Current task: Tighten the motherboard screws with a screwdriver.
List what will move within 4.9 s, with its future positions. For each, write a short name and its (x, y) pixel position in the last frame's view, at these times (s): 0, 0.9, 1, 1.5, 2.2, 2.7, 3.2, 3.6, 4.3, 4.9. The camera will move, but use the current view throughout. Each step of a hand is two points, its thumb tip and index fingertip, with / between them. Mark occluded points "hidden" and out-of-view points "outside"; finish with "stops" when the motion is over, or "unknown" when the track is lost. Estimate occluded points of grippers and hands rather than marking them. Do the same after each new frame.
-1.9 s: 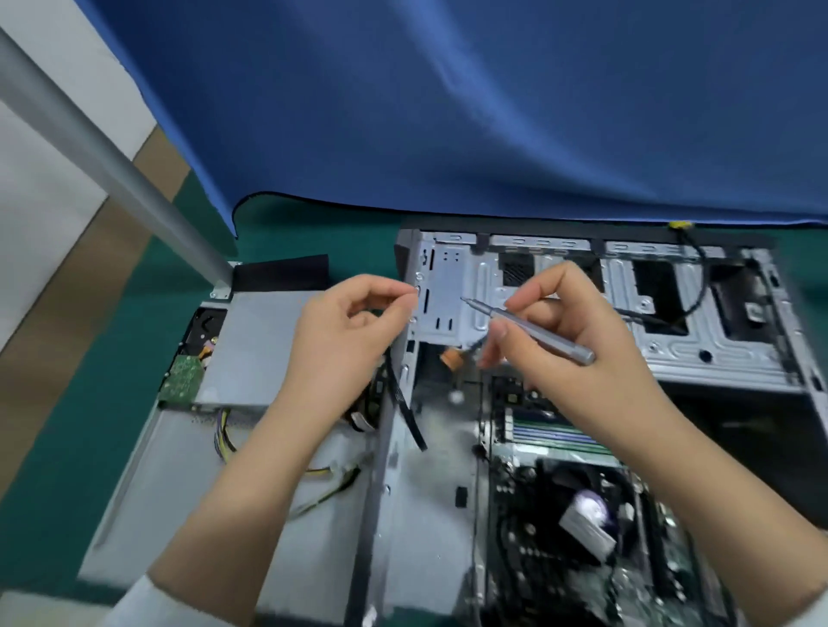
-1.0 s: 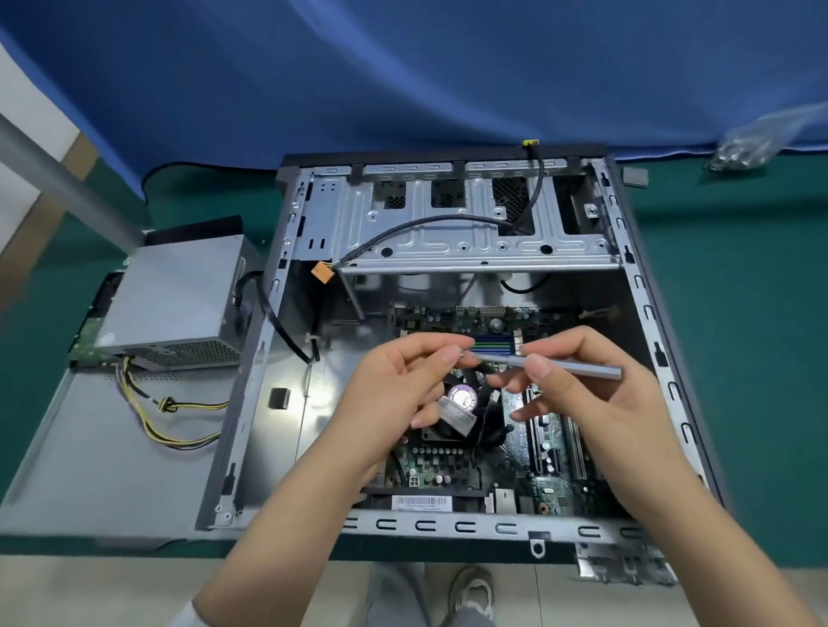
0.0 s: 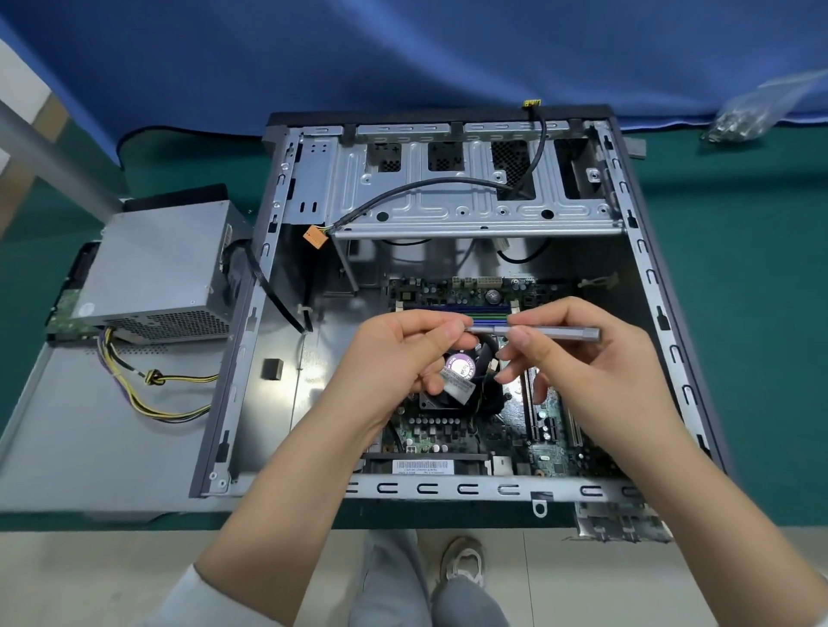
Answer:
silver pen-style screwdriver: (534, 331) (549, 313) (548, 312) (543, 316) (541, 319) (540, 319) (535, 321) (527, 321) stops
small silver screw: (466, 328) (520, 334) (519, 333) (518, 339) (518, 339) (517, 339) hidden hidden hidden hidden
left hand: (458, 328)/(467, 325) (480, 399)/(458, 308) (478, 424)/(457, 313) (465, 420)/(458, 311) stops
right hand: (514, 328)/(511, 330) (547, 306)/(545, 310) (547, 301)/(547, 304) (541, 310)/(540, 310) (537, 314)/(537, 312) (535, 314)/(536, 313) (555, 312)/(537, 306) (562, 308)/(522, 304) (522, 313)/(548, 313) (526, 313)/(539, 308)

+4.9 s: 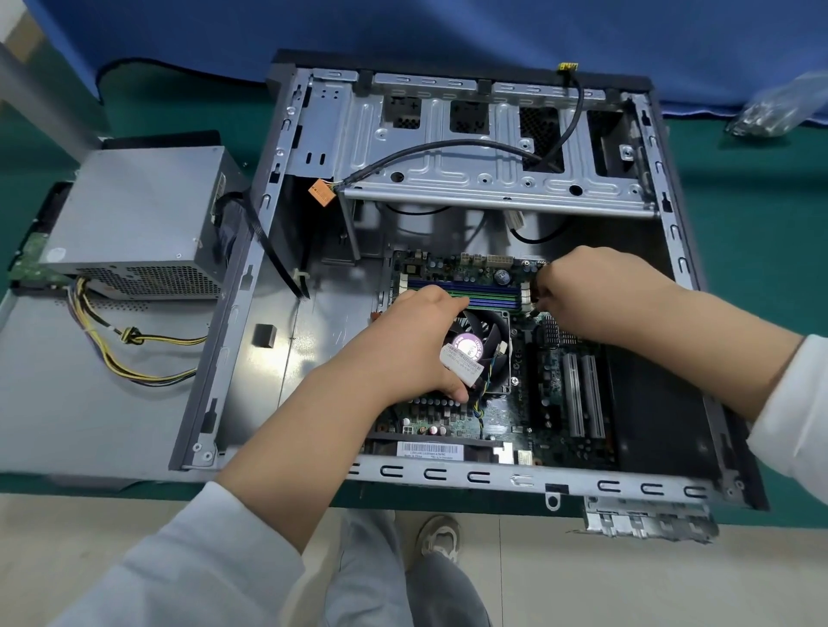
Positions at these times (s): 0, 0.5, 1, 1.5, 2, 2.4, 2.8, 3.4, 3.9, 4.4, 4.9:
left hand: (469, 402)/(469, 288) (470, 402)/(469, 288) (470, 402)/(468, 289) (471, 401)/(468, 287) (470, 401)/(469, 288) (471, 402)/(468, 288) (469, 402)/(469, 288) (471, 401)/(468, 287) (471, 400)/(470, 289) (471, 400)/(470, 289) (446, 368)/(471, 287)
right hand: (538, 296)/(552, 292) (545, 295)/(541, 293) (527, 293)/(559, 291) (536, 295)/(558, 289) (535, 291)/(555, 291) (536, 294)/(562, 294) (564, 300)/(563, 303) (540, 287)/(552, 283) (542, 299)/(563, 292) (552, 290)/(564, 312) (539, 288)/(557, 278)

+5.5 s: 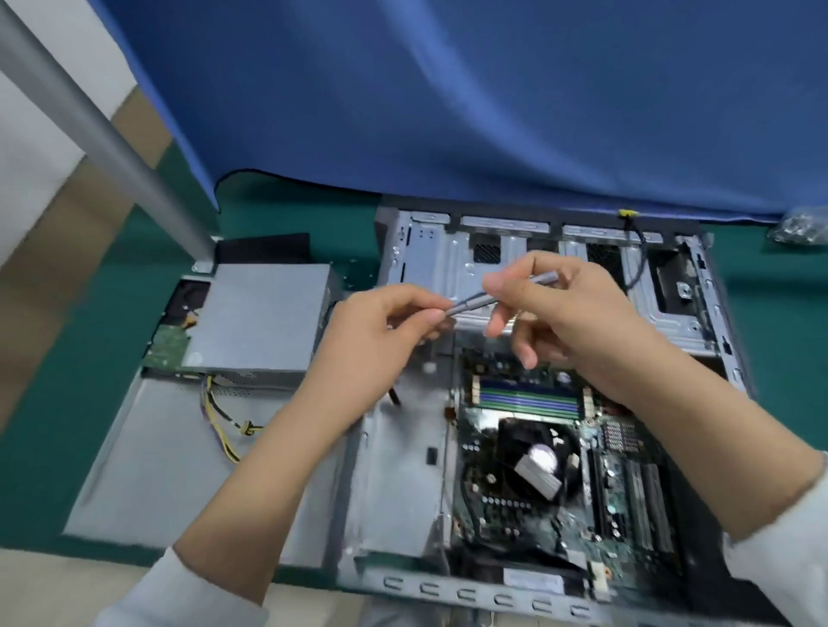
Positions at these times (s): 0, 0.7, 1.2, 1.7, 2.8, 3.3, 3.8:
silver pen-style screwdriver: (502, 292) (407, 204) (408, 204) (407, 195) (614, 477) (614, 486) (590, 473)
small silver screw: hidden hidden hidden (342, 227) (531, 454) (537, 463) (522, 454)
left hand: (439, 312)/(457, 307) (303, 249)/(309, 239) (331, 263)/(335, 262) (342, 230)/(343, 221) (532, 455)/(538, 445) (535, 462)/(545, 456) (517, 449)/(529, 446)
right hand: (482, 277)/(498, 294) (381, 186)/(374, 201) (383, 187)/(376, 202) (385, 176)/(370, 189) (577, 464)/(611, 484) (581, 480)/(598, 483) (574, 467)/(562, 467)

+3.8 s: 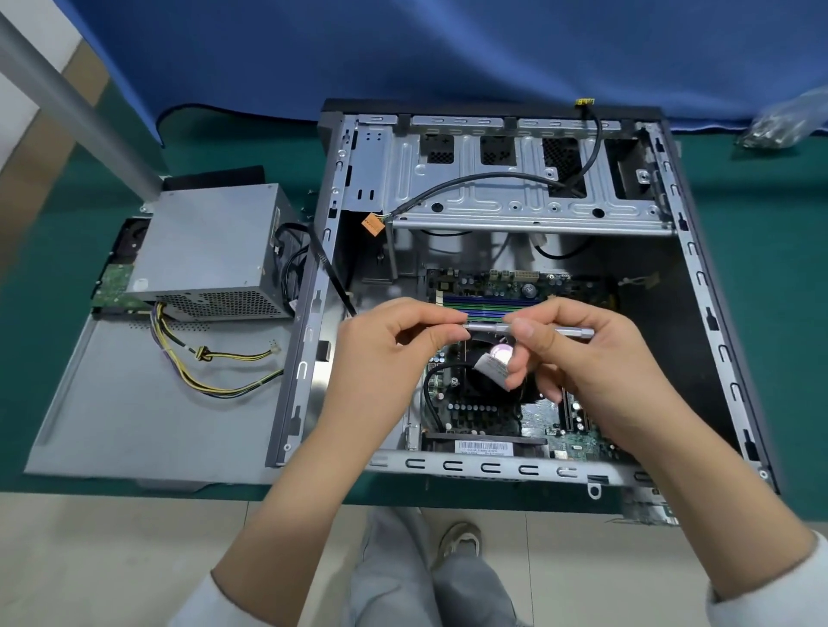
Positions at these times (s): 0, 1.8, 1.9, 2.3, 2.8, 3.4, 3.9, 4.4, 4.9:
silver pen-style screwdriver: (532, 330) (622, 299) (620, 300) (612, 300) (615, 296) (566, 297) (532, 315) (540, 312) (540, 308)
small silver screw: (467, 326) hidden hidden hidden hidden (484, 290) (453, 306) (458, 302) (463, 306)
right hand: (514, 323)/(506, 330) (608, 292)/(599, 292) (605, 291)/(596, 293) (599, 293)/(587, 297) (597, 289)/(589, 293) (553, 294)/(553, 297) (522, 317)/(529, 313) (526, 311)/(537, 309) (525, 298)/(537, 308)

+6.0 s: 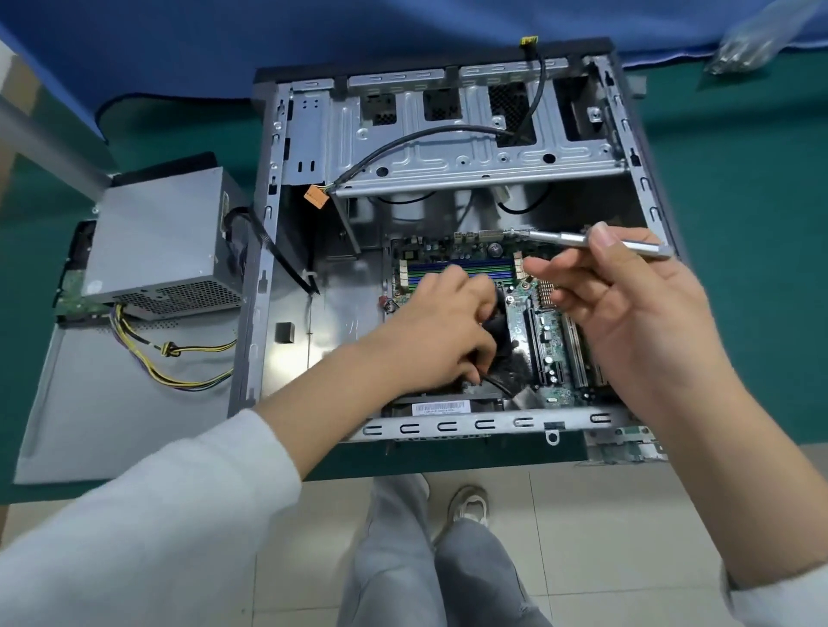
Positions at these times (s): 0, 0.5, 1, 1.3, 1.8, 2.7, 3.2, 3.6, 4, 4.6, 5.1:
silver pen-style screwdriver: (595, 242) (569, 224) (400, 340) (404, 375) (404, 381) (397, 385) hidden hidden hidden (399, 385) hidden
small silver screw: (512, 233) (486, 231) (370, 371) (382, 394) (386, 396) (380, 398) hidden hidden hidden hidden hidden
left hand: (491, 380)/(485, 365) (461, 347)/(449, 296) (348, 305)/(311, 331) (346, 304)/(309, 328) (352, 302)/(312, 327) (345, 299)/(309, 327) stops
right hand: (593, 233)/(591, 242) (569, 215)/(567, 222) (394, 358)/(388, 345) (401, 386)/(388, 374) (400, 392)/(389, 382) (389, 395)/(383, 386) (430, 384)/(424, 371) (420, 376)/(430, 368) (413, 369)/(404, 360) (421, 361)/(408, 354) (425, 361)/(390, 366)

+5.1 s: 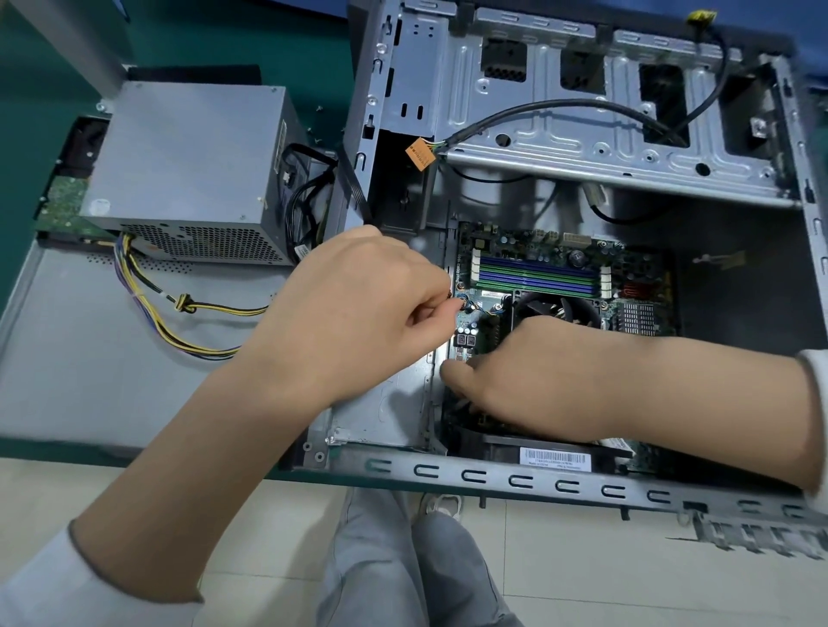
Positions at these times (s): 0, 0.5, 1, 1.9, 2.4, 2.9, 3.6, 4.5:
silver pen-style screwdriver: hidden hidden hidden outside outside outside outside (585, 23)
small silver screw: hidden hidden hidden hidden (229, 100) (229, 100) hidden (453, 12)
left hand: (445, 292)/(400, 319) (449, 293)/(402, 319) (450, 293)/(402, 318) (317, 52)/(334, 32) (215, 57)/(229, 56) (259, 68)/(203, 95) (278, 109)/(277, 110) (449, 6)/(454, 34)
right hand: (501, 379)/(467, 381) (481, 379)/(467, 365) (459, 393)/(493, 390) outside outside outside outside (528, 31)/(557, 22)

